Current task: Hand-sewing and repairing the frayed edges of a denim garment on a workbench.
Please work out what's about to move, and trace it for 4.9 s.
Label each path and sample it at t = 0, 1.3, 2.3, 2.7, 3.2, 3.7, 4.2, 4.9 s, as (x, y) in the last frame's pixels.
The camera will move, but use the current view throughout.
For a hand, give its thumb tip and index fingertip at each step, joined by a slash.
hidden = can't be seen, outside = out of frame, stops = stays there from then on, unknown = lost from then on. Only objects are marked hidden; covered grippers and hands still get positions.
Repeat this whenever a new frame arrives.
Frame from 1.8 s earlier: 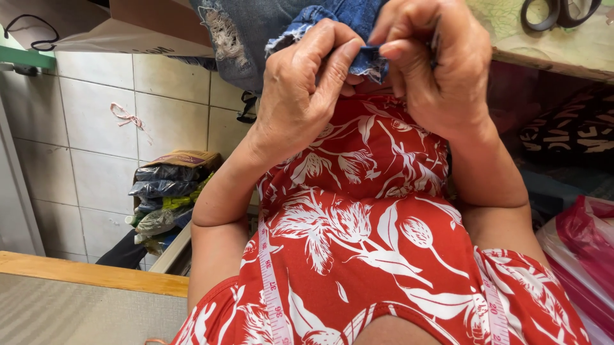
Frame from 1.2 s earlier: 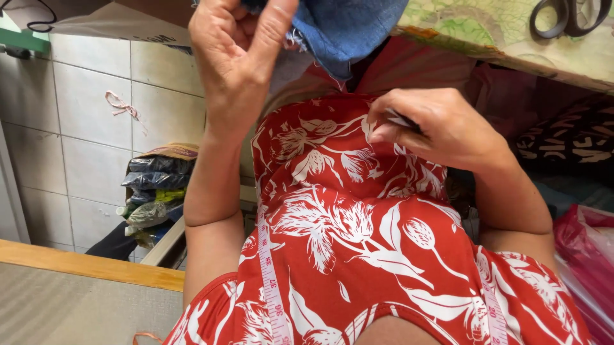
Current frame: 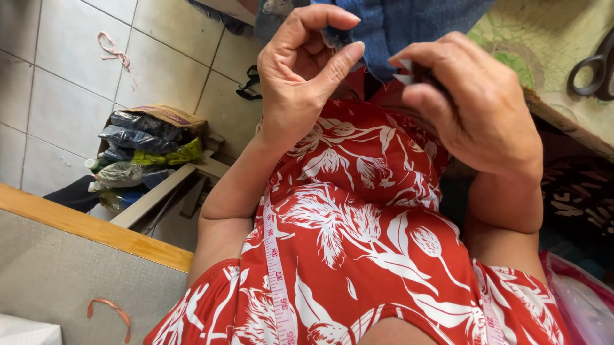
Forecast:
frayed blue denim shorts: (389, 24) (369, 19) (395, 27) (391, 19) (400, 17) (415, 30) (409, 25) outside
small thread snips: (414, 74) (388, 57) (465, 61) (440, 64) (471, 51) (440, 115) (467, 94) (453, 109)
left hand: (357, 45)/(349, 26) (359, 46)/(342, 17) (371, 46)/(353, 17) (382, 52)/(367, 20) (392, 51)/(386, 31) (392, 48)/(398, 44) (373, 27)/(368, 11) (394, 64)/(410, 43)
right hand: (399, 100)/(403, 67) (381, 43)/(383, 44) (427, 44)/(441, 51) (383, 62)/(412, 62) (421, 38)/(441, 47) (396, 133)/(406, 132) (402, 73)/(424, 61) (415, 82)/(425, 84)

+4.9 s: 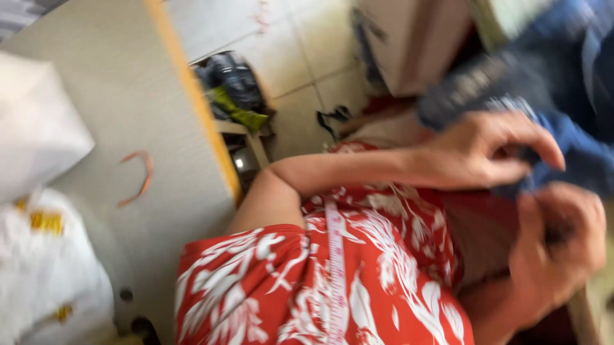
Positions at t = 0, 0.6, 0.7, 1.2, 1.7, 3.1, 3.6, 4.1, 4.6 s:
frayed blue denim shorts: (547, 86) (557, 103) (549, 99) outside outside outside outside outside outside
small thread snips: (556, 230) (598, 244) (569, 251) (567, 216) (593, 209) outside (606, 221) (582, 208) (592, 250)
left hand: (528, 170)/(561, 164) (591, 200)/(600, 204) (607, 157)/(612, 160) (607, 158)/outside (590, 148)/(601, 138) (593, 189)/outside (608, 189)/outside (603, 191)/outside (592, 188)/outside
right hand: (537, 192)/(543, 198) (602, 211)/(592, 222) (525, 229)/(531, 228) (544, 179)/(582, 189) (564, 180)/(580, 175) outside (602, 223)/(590, 208) (577, 207)/(569, 207) outside/(610, 228)

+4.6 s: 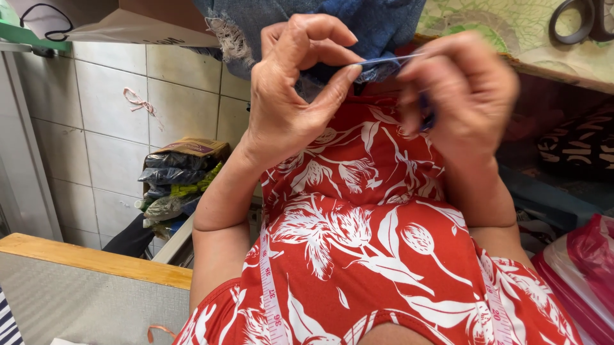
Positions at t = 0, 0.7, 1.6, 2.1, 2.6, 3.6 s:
frayed blue denim shorts: (360, 21) (378, 19) (327, 27) (290, 36) (301, 42) (278, 49)
small thread snips: (425, 107) (442, 73) (408, 115) (421, 125) (386, 113) (305, 86)
left hand: (357, 65)/(348, 42) (357, 45)/(362, 29) (248, 15)/(278, 17) (301, 58)/(298, 88) (282, 85)/(260, 79) (269, 85)/(264, 88)
right hand: (424, 56)/(421, 71) (399, 47)/(403, 50) (411, 126)/(393, 101) (405, 133)/(404, 109) outside (297, 78)/(307, 76)

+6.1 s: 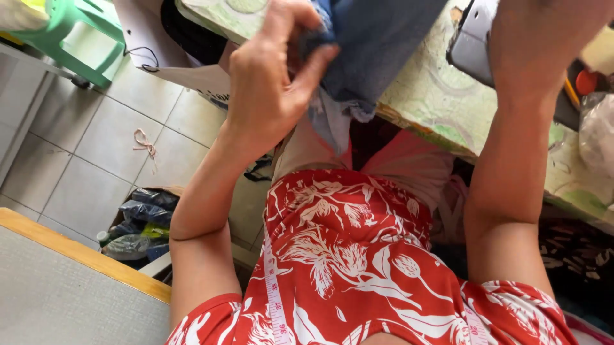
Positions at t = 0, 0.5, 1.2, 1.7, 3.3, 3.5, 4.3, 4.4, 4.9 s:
frayed blue denim shorts: (374, 48) (363, 49) (353, 49) (388, 23) (382, 59) (382, 65) (382, 72) (380, 74) (379, 66)
small thread snips: hidden hidden (374, 91) (440, 66) hidden hidden hidden (422, 67) (372, 87)

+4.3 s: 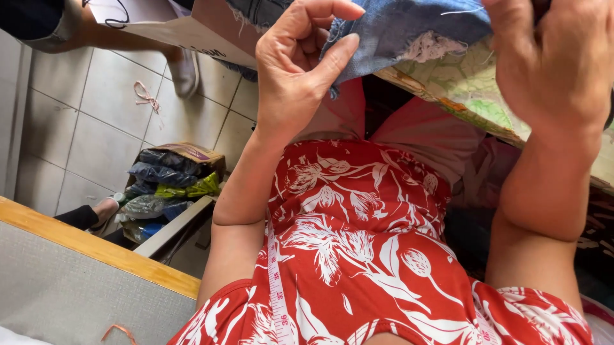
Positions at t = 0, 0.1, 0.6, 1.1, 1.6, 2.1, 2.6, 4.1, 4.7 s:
frayed blue denim shorts: (403, 27) (399, 28) (399, 15) (396, 16) (396, 17) (399, 19) (402, 19) (410, 48) (406, 58)
small thread snips: hidden (466, 11) (387, 46) (383, 49) (375, 53) (395, 54) (419, 66) (440, 113) (442, 104)
left hand: (356, 34)/(354, 18) (356, 33)/(354, 19) (354, 48)/(355, 27) (354, 52)/(354, 31) (353, 54)/(355, 36) (363, 60)/(360, 42) (365, 71)/(366, 57) (387, 140)/(400, 121) (393, 127)/(382, 121)
right hand: outside/(510, 38) (468, 17)/(461, 34) (376, 47)/(386, 44) (376, 51)/(385, 46) (376, 49)/(382, 55) (376, 56)/(390, 59) (376, 55)/(388, 60) (399, 102)/(421, 85) (402, 100)/(419, 90)

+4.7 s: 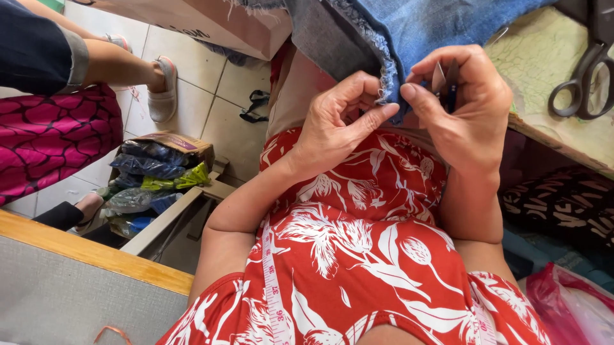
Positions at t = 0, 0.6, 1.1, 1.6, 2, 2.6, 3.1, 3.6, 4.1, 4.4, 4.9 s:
frayed blue denim shorts: (408, 34) (407, 52) (388, 62) (382, 69) (382, 57) (394, 36) outside outside outside outside outside
small thread snips: (445, 84) (427, 118) (463, 64) (465, 68) (466, 59) (467, 63) (467, 77) outside outside outside outside
left hand: (393, 110)/(382, 104) (374, 92)/(368, 77) (344, 74)/(339, 62) (333, 76)/(328, 63) (345, 72)/(325, 48) (320, 55)/(297, 19) outside outside outside outside outside
right hand: (403, 80)/(421, 69) (390, 109)/(394, 94) (460, 57)/(465, 58) (456, 54)/(467, 75) (458, 55)/(471, 66) (450, 54)/(449, 31) (459, 72)/(445, 54) outside outside outside outside

